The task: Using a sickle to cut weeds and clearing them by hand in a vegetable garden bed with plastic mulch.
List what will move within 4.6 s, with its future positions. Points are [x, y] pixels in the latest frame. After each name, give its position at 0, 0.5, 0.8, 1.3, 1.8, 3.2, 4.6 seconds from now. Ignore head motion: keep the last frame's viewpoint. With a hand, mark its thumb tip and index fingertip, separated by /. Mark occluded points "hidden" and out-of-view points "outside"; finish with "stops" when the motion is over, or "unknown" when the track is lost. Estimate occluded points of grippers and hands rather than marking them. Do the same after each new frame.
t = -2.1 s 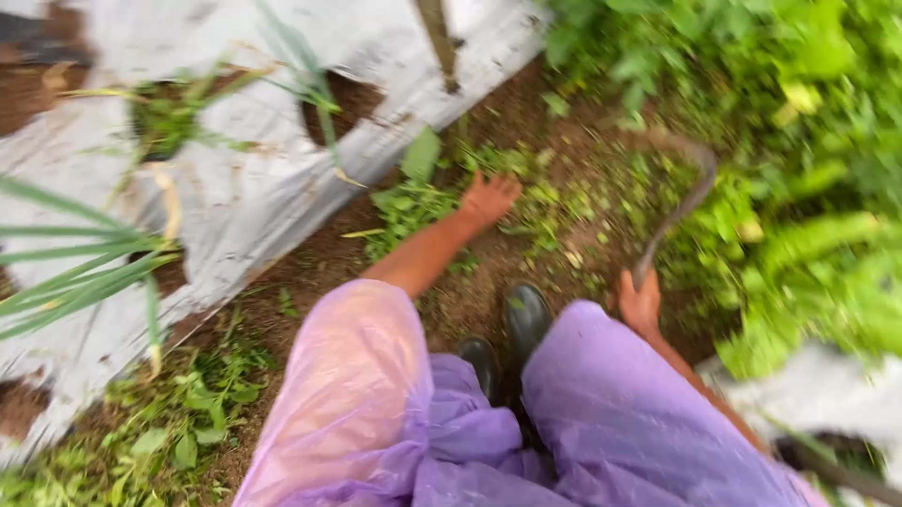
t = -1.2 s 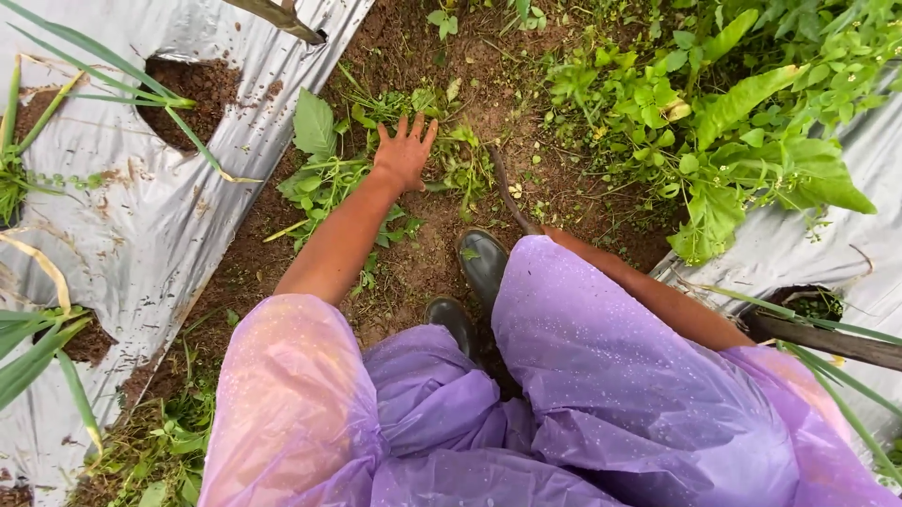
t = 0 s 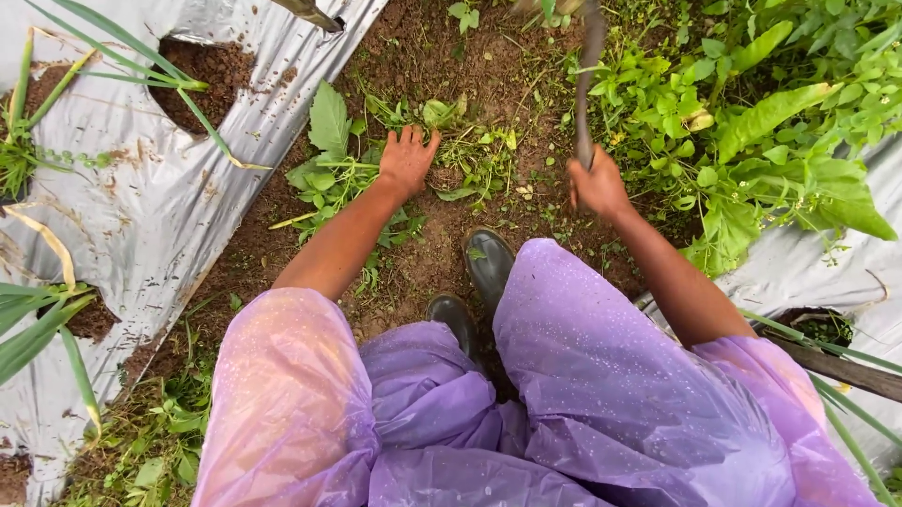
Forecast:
curved sickle with dark handle: [586, 77] [517, 177] [571, 91] [536, 94] [501, 185] [540, 123] [566, 115]
bunch of cut leafy weeds: [383, 155] [380, 157] [377, 160] [372, 178] [375, 196] [400, 172] [413, 161]
left hand: [422, 191]/[434, 135] [421, 195]/[427, 143] [417, 187]/[423, 142] [421, 200]/[419, 163] [423, 226]/[426, 185] [417, 153]/[383, 113] [466, 167]/[459, 97]
right hand: [568, 163]/[572, 157] [542, 229]/[549, 220] [536, 163]/[541, 155] [539, 176]/[546, 170] [552, 239]/[553, 229] [549, 201]/[552, 194] [567, 198]/[569, 188]

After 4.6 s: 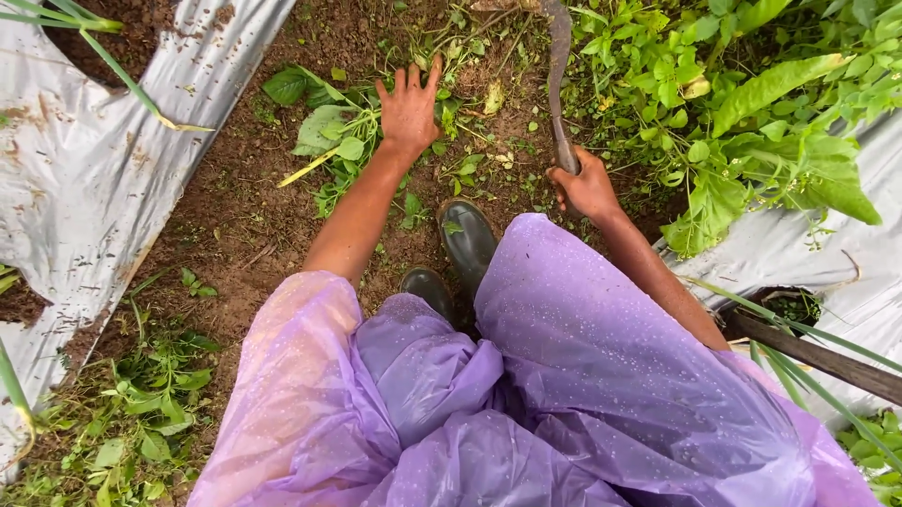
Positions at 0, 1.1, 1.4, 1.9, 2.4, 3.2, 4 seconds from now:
curved sickle with dark handle: [555, 77] [554, 93] [556, 94] [556, 94] [555, 94] [548, 77] [494, 102]
bunch of cut leafy weeds: [383, 124] [404, 146] [394, 133] [353, 124] [355, 126] [351, 128] [343, 127]
left hand: [443, 132]/[436, 51] [459, 186]/[472, 111] [416, 128]/[448, 81] [429, 158]/[392, 62] [417, 138]/[382, 59] [414, 139]/[387, 56] [400, 147]/[409, 80]
right hand: [552, 172]/[554, 160] [558, 181]/[563, 164] [559, 180]/[563, 164] [560, 179]/[564, 161] [562, 181]/[567, 161] [553, 177]/[561, 154] [519, 193]/[526, 162]

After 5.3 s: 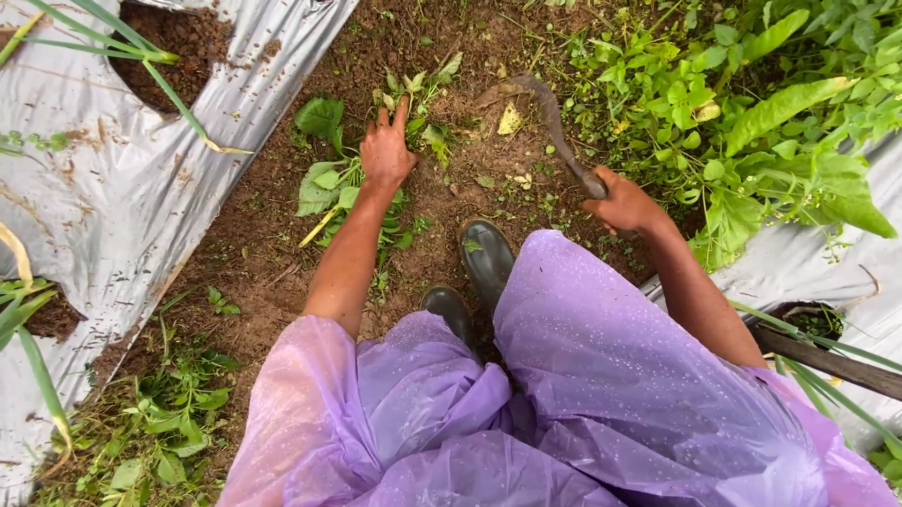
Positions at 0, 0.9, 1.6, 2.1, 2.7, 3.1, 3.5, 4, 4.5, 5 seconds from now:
curved sickle with dark handle: [554, 127] [490, 153] [424, 153] hidden hidden hidden hidden hidden hidden hidden
bunch of cut leafy weeds: [375, 155] [383, 159] [266, 204] hidden hidden hidden outside [205, 303] stops
left hand: [413, 156]/[403, 96] [429, 143]/[391, 92] [317, 196]/[224, 110] unknown
right hand: [586, 206]/[589, 190] [519, 210]/[523, 167] [534, 266]/[512, 206] unknown

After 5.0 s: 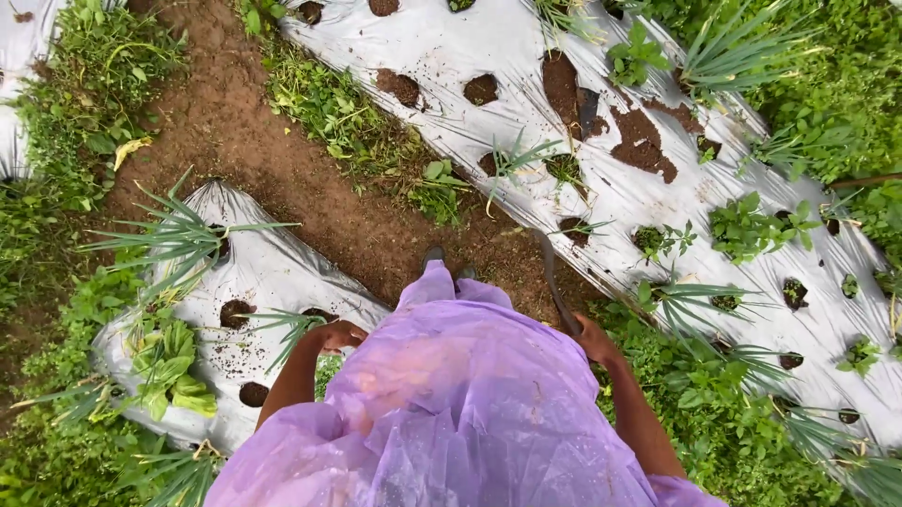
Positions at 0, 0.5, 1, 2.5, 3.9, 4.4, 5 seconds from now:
curved sickle with dark handle: [548, 268] [605, 305] [594, 308] [508, 253] [516, 253] [530, 248] [597, 224]
left hand: [371, 347]/[372, 338] [380, 333]/[371, 331] [383, 314]/[370, 307] [467, 230]/[470, 227] [465, 228]/[466, 222] [476, 224]/[475, 216] [435, 197]/[451, 196]
right hand: [553, 333]/[566, 312] [594, 363]/[596, 345] [584, 336]/[587, 345] [555, 315]/[554, 292] [551, 318]/[549, 297] [556, 319]/[557, 298] [584, 312]/[594, 292]

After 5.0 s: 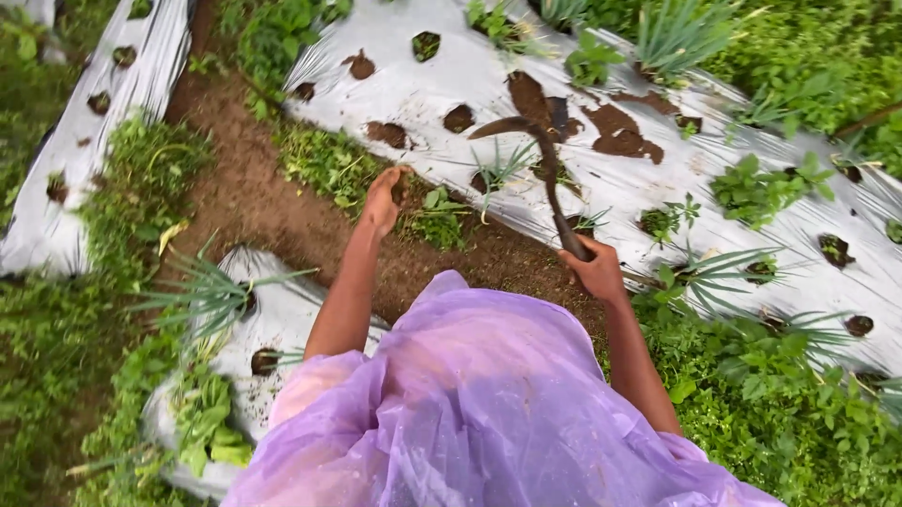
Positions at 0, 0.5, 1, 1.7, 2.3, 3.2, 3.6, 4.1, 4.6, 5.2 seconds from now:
curved sickle with dark handle: [550, 169] [551, 179] [511, 204] [547, 240] [548, 295] [576, 334] [608, 351] [587, 333] [571, 315] [572, 314]
left hand: [396, 172]/[411, 170] [400, 182]/[396, 177] [464, 189]/[464, 158] [530, 208]/[555, 192] [547, 255]/[575, 255] [579, 278]/[604, 270] [589, 272]/[607, 260] [603, 241]/[600, 250] [588, 235]/[586, 245] [589, 250]/[588, 254]
right hand: [560, 256]/[566, 236] [562, 257]/[568, 243] [549, 276]/[552, 256] [555, 304]/[566, 287] [521, 359]/[536, 353] [528, 390]/[544, 385] [542, 396]/[559, 397] [533, 385]/[552, 386] [535, 375]/[553, 374] [530, 375]/[550, 372]

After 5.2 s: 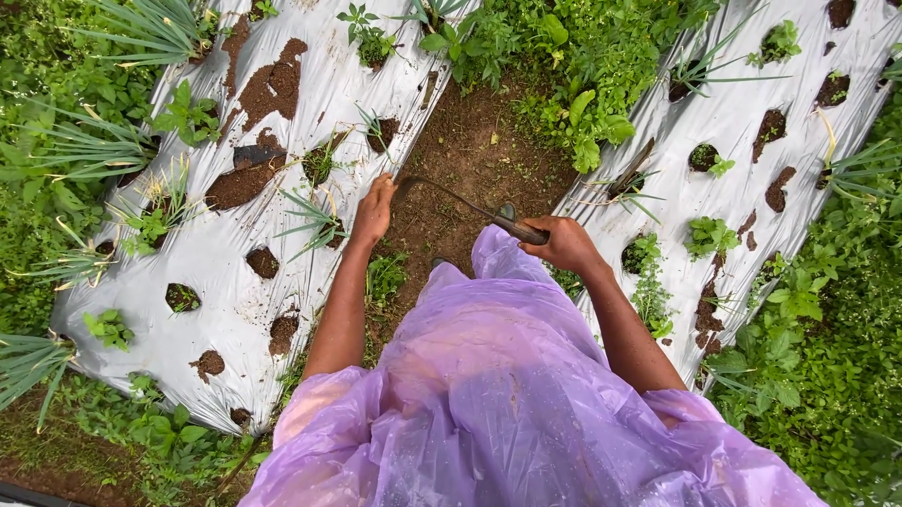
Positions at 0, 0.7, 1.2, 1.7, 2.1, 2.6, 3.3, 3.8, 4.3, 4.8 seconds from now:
curved sickle with dark handle: [459, 199] [473, 187] [471, 180] [460, 185] [456, 189] [454, 185] [454, 189] [454, 190] [456, 197] [485, 165]
left hand: [390, 181]/[396, 174] [315, 180]/[355, 159] [309, 184]/[342, 147] [312, 184]/[342, 147] [296, 188]/[329, 146] [332, 167]/[377, 137] [342, 164]/[369, 151] [348, 167]/[353, 160] [339, 165]/[361, 154] [320, 178]/[369, 131]
right hand: [522, 249]/[521, 223] [524, 250]/[524, 227] [517, 252]/[516, 229] [510, 255]/[506, 234] [510, 260]/[502, 240] [505, 260]/[497, 238] [511, 263]/[503, 241] [511, 261]/[504, 239] [515, 264]/[507, 241] [507, 253]/[508, 247]

